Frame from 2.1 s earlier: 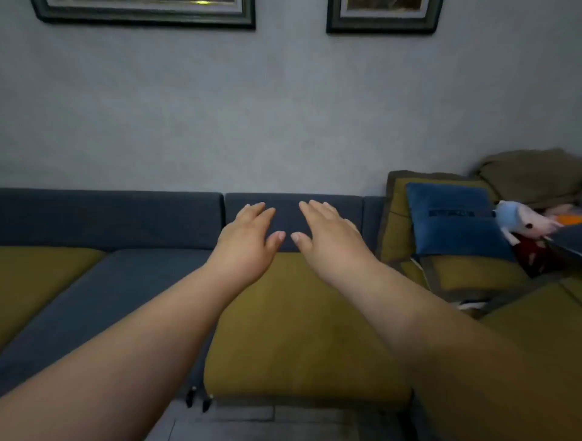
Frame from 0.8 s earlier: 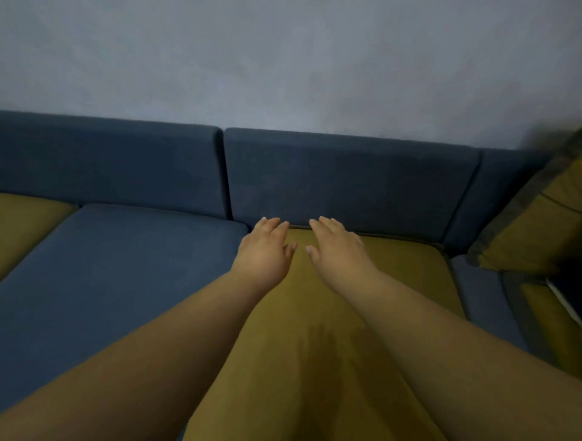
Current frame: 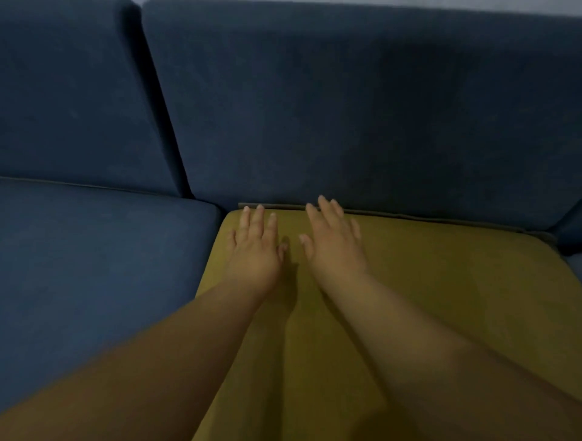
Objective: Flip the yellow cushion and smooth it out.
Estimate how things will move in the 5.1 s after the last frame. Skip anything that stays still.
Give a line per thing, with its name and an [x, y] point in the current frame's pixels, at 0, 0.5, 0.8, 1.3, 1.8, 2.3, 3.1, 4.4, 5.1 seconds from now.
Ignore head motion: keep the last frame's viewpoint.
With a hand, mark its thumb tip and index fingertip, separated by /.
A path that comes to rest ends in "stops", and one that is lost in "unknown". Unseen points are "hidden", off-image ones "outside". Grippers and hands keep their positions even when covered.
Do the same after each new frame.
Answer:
left hand: [283, 237]/[270, 208] [311, 234]/[296, 204] [344, 246]/[331, 221] [391, 260]/[378, 233] [471, 275]/[458, 246] [513, 286]/[501, 255] [519, 337]/[498, 293] [295, 353]/[287, 304] [228, 400]/[227, 349]
right hand: [301, 230]/[310, 197] [330, 230]/[343, 198] [361, 247]/[371, 220] [414, 256]/[423, 233] [484, 267]/[495, 245] [542, 281]/[555, 263] [546, 332]/[564, 300] [316, 339]/[334, 300] [244, 404]/[255, 348]

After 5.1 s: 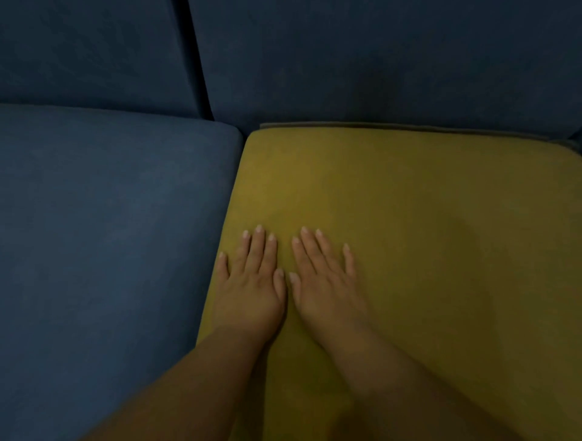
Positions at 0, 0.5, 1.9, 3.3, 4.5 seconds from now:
left hand: [278, 268]/[269, 231] [350, 295]/[336, 252] outside outside outside/[347, 380]
right hand: [295, 270]/[297, 232] [366, 282]/[374, 244] outside outside outside/[401, 388]

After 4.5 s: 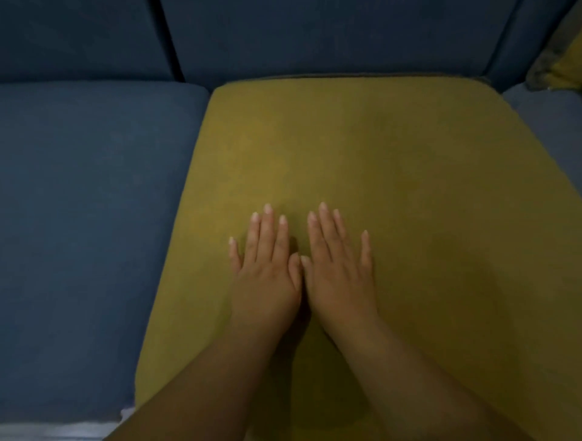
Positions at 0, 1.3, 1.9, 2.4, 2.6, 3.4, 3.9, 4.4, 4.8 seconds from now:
yellow seat cushion: [368, 223] [368, 223] [368, 223] [368, 223] [368, 223] [368, 223] [368, 223] [374, 201] [378, 218]
left hand: [293, 255]/[280, 221] [247, 335]/[234, 300] [282, 330]/[262, 281] [436, 345]/[412, 304] [498, 335]/[470, 289] [561, 369]/[534, 323] [458, 422]/[449, 372] outside [348, 435]/outside
right hand: [304, 253]/[313, 212] [268, 333]/[279, 295] [291, 319]/[299, 271] [461, 337]/[452, 289] [516, 327]/[530, 280] outside [496, 428]/[487, 371] outside/[420, 437] [420, 433]/[417, 439]

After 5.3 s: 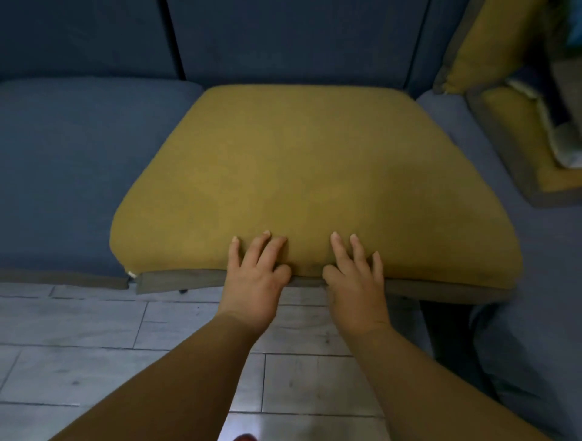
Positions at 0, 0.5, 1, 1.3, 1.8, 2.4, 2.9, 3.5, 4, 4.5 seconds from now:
yellow seat cushion: [309, 159] outside outside outside outside outside outside outside [320, 5] [308, 75]

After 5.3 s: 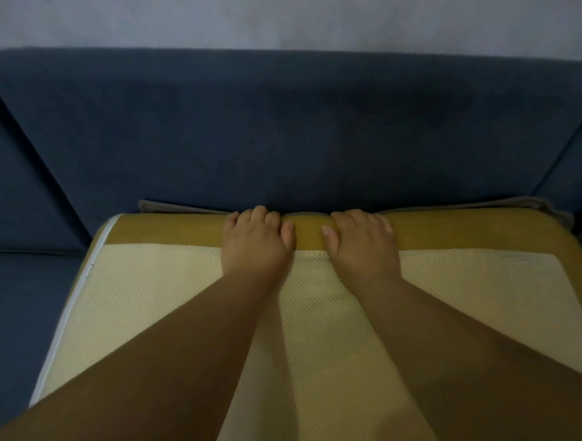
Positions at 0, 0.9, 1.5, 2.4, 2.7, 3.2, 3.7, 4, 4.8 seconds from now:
yellow seat cushion: [332, 382] [328, 397] [322, 412] stops
left hand: [286, 220]/[277, 228] [297, 280]/[285, 253] [193, 299]/[181, 270] [284, 316]/[275, 283] [344, 298]/[332, 259] [402, 321]/[389, 282] [446, 326]/[433, 291] [446, 328]/[432, 293] [422, 397]/[407, 348]
right hand: [328, 225]/[335, 222] [310, 280]/[324, 251] [208, 310]/[219, 273] [303, 312]/[315, 279] [355, 284]/[374, 246] [417, 317]/[429, 283] [465, 327]/[469, 293] [463, 329]/[468, 296] [437, 406]/[443, 359]

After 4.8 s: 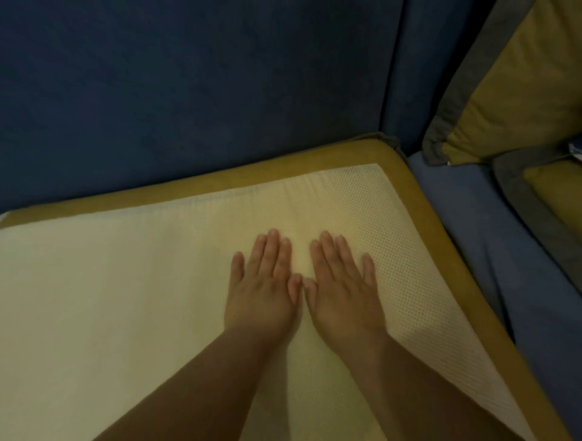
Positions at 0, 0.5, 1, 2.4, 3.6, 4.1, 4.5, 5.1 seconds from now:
left hand: [294, 272]/[283, 234] [238, 301]/[229, 258] [114, 346]/[105, 292] outside outside/[200, 390] outside/[339, 362] [423, 429]/[400, 365] outside/[407, 375]
right hand: [308, 275]/[318, 236] [259, 303]/[271, 263] [148, 326]/[161, 271] outside [247, 439]/[258, 372] [365, 417]/[363, 354] [444, 421]/[443, 354] [457, 420]/[477, 358]

